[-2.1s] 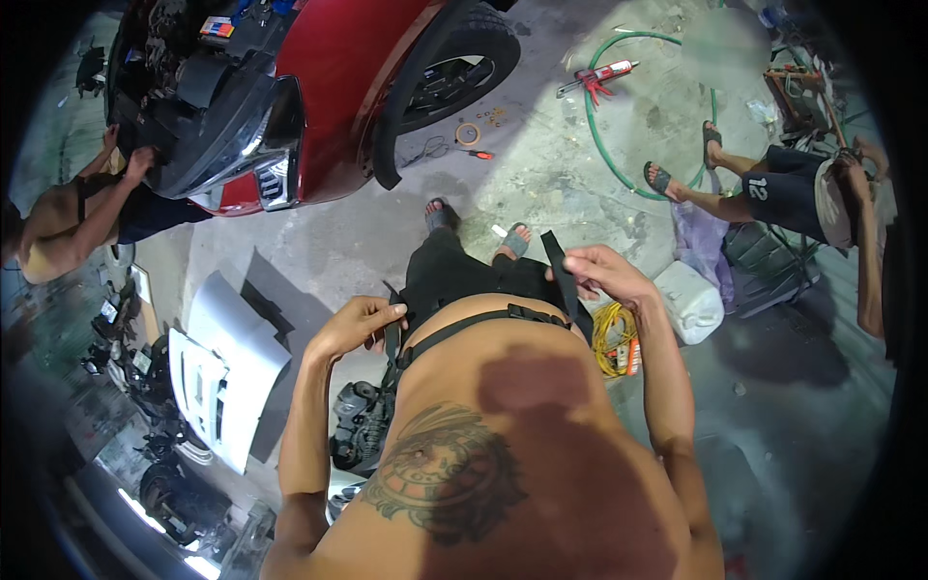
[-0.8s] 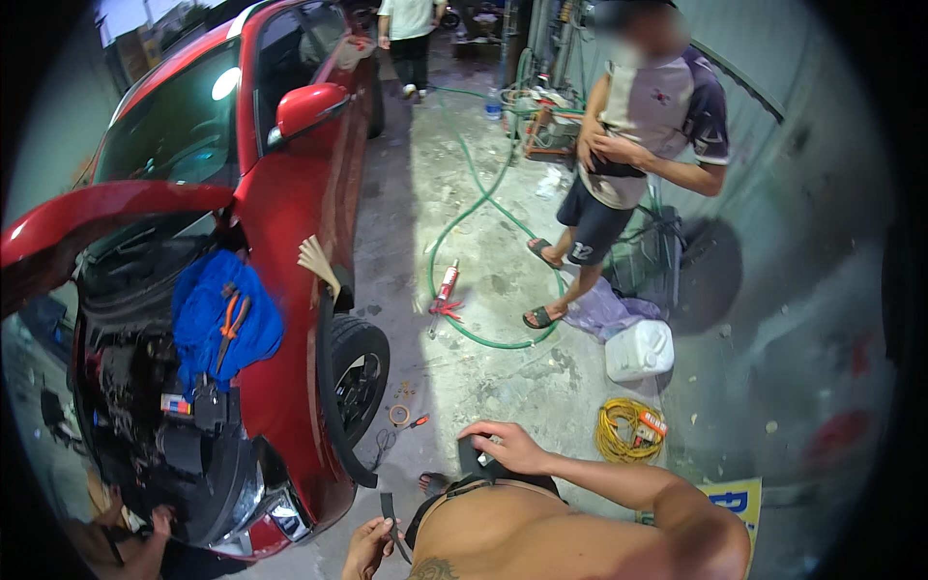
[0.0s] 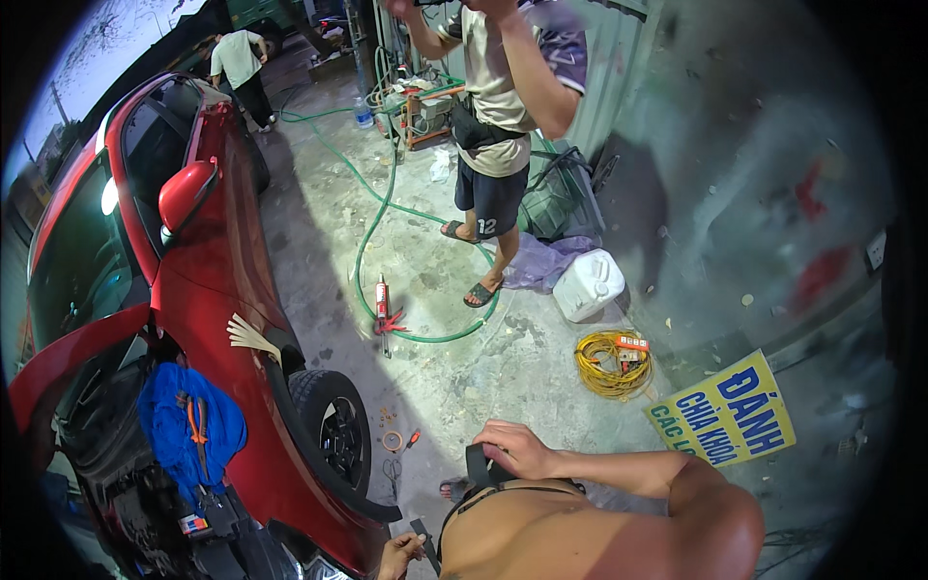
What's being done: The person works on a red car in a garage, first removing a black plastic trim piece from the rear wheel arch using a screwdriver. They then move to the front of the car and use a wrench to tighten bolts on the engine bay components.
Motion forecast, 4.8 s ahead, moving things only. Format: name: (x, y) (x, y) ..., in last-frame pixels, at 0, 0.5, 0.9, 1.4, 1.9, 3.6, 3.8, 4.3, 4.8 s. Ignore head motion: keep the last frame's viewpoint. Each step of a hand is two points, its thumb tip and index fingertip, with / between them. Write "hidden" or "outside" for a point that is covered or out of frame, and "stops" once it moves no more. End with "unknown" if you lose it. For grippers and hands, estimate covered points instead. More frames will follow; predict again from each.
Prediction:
left hand: (419, 536)/(424, 542) (406, 534)/(399, 542) (380, 521)/(373, 526) (366, 502)/(362, 506) (420, 501)/(431, 505) (252, 567)/(254, 577) stops
right hand: (475, 451)/(479, 446) (491, 477)/(504, 480) (489, 476)/(499, 479) (492, 416)/(494, 428) (491, 425)/(497, 415) (198, 433)/(191, 425) (193, 427)/(185, 416) (191, 433)/(191, 422) (191, 450)/(187, 438)

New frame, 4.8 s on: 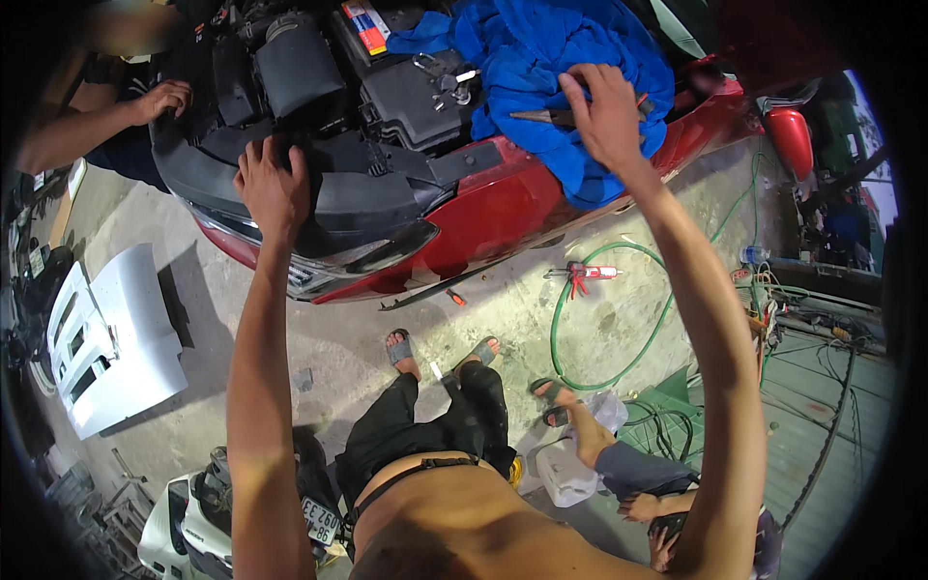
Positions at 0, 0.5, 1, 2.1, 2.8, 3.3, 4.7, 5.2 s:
left hand: (293, 148)/(280, 138) (291, 142)/(279, 132) (289, 143)/(279, 134) (289, 142)/(276, 139) (247, 251)/(241, 243) (353, 315)/(319, 297) (340, 304)/(349, 311) (323, 305)/(345, 309)
right hand: (560, 83)/(573, 75) (558, 82)/(574, 80) (562, 80)/(576, 81) (568, 81)/(579, 79) (598, 82)/(603, 71) (647, 80)/(646, 49) (644, 98)/(641, 75) (638, 82)/(630, 62)

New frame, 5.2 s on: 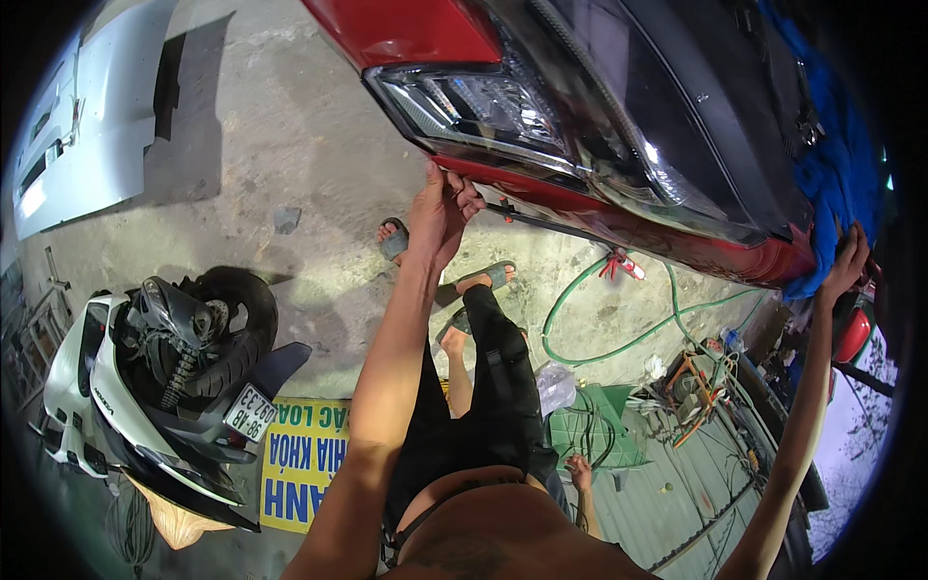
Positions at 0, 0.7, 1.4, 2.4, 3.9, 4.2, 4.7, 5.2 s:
black plastic wheel arch trim: (563, 229) (563, 229) (563, 229) (563, 229) (563, 229) (605, 199) (592, 188) (581, 222)
left hand: (424, 165)/(454, 187) (425, 173)/(437, 197) (390, 182)/(411, 205) (443, 335)/(435, 336) (487, 222)/(489, 186) (486, 211)/(478, 195) (492, 210)/(480, 201) (477, 212)/(481, 203)
right hand: (847, 239)/(853, 222) (830, 253)/(849, 239) (843, 216)/(845, 206) (783, 324)/(795, 325) (588, 257)/(595, 248) (664, 222)/(680, 214) (677, 215)/(709, 224) (683, 218)/(708, 224)

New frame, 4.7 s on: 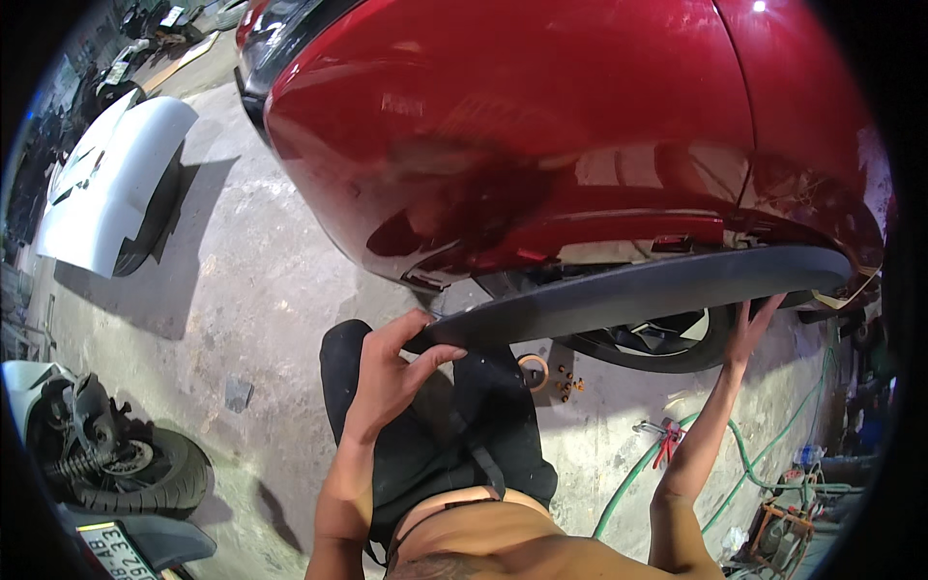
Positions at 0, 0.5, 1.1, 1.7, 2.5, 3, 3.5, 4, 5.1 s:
black plastic wheel arch trim: (624, 291) (630, 365) (610, 373) (675, 312) (722, 226) (678, 225) (668, 234) (660, 232) (635, 216)
left hand: (462, 354)/(439, 338) (437, 363)/(436, 335) (439, 352)/(431, 323) (420, 322)/(410, 304) (470, 301)/(450, 304) (524, 244)/(507, 281) (531, 252)/(530, 269) (531, 251)/(511, 275) (523, 249)/(490, 285)
right hand: (745, 292)/(782, 278) (751, 298)/(780, 283) (556, 415)/(574, 386) (572, 392)/(577, 370) (734, 293)/(738, 296) (817, 432)/(800, 425) (758, 334)/(761, 335) (703, 437)/(735, 430) (725, 403)/(735, 372)

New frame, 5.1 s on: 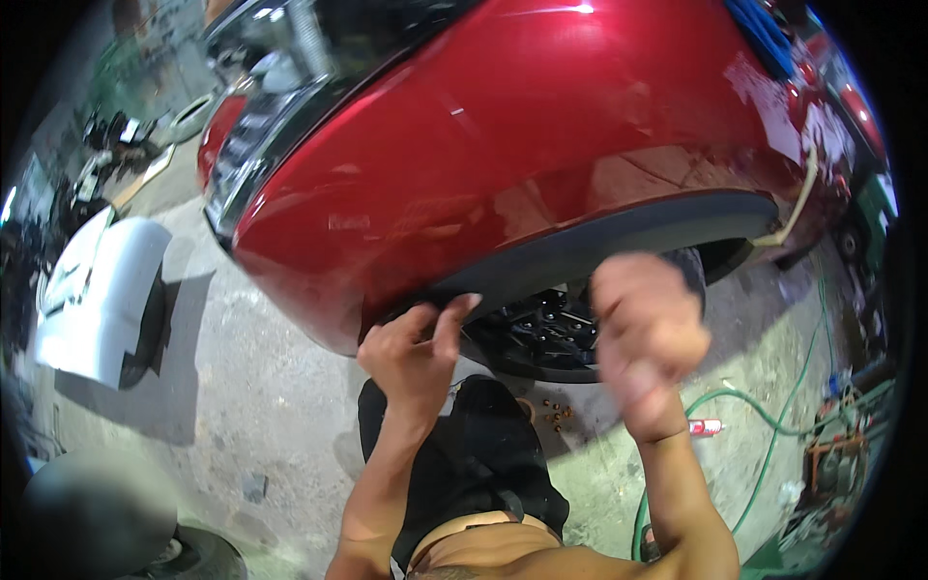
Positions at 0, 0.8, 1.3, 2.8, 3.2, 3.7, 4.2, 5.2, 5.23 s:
black plastic wheel arch trim: (566, 249) (563, 299) (442, 162) (504, 248) (474, 267) (563, 233) stops
orange and black screwdriver: hidden hidden hidden (502, 450) (505, 438) (507, 433) (512, 425) (481, 434) (482, 433)
left hand: (457, 303)/(438, 335) (422, 343)/(412, 365) (378, 322)/(376, 339) (423, 305)/(352, 271) (421, 326)/(366, 282) (425, 457)/(401, 443) (482, 441)/(479, 429) (361, 371)/(380, 363) (363, 370)/(383, 363)
right hand: (612, 367)/(628, 344) (476, 370)/(526, 355) (530, 447)/(534, 450) (551, 471)/(574, 462) (512, 445)/(518, 440) (499, 436)/(502, 431) (489, 439)/(501, 425) (491, 457)/(490, 425) (493, 456)/(491, 424)

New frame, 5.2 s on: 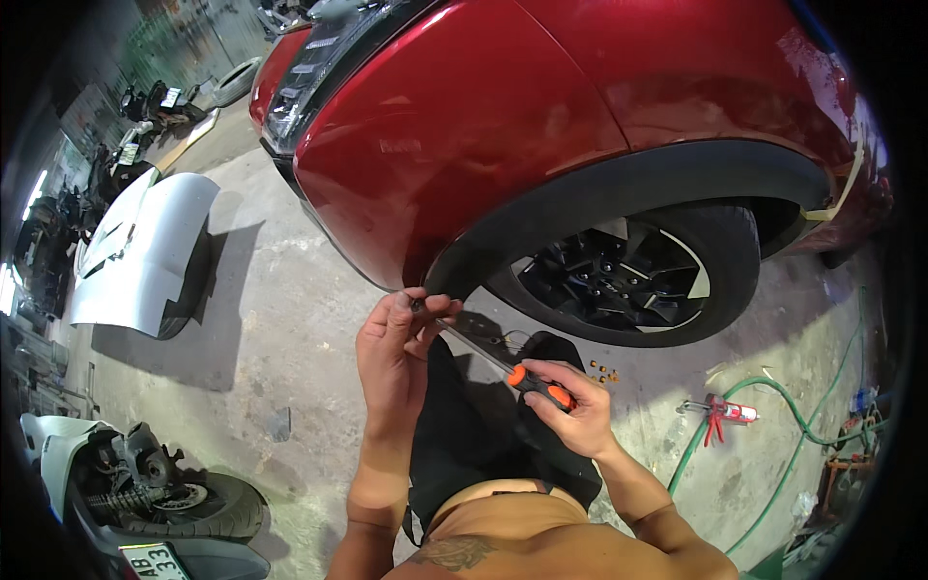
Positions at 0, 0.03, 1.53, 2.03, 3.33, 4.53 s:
black plastic wheel arch trim: (602, 183) (602, 183) (602, 183) (602, 183) (616, 66) (714, 108)
orange and black screwdriver: (519, 377) (520, 376) (542, 386) (527, 356) (524, 253) (520, 240)
small dark screw: (416, 304) (419, 305) (515, 338) (528, 290) (596, 172) (638, 179)
left hand: (400, 299)/(420, 293) (402, 298)/(423, 292) (521, 344)/(528, 338) (549, 321)/(545, 312) (551, 186)/(566, 124) (610, 206)/(617, 112)
right hand: (529, 401)/(530, 365) (531, 399)/(531, 364) (563, 390)/(537, 375) (575, 379)/(560, 352) (581, 297)/(564, 268) (559, 288)/(548, 253)

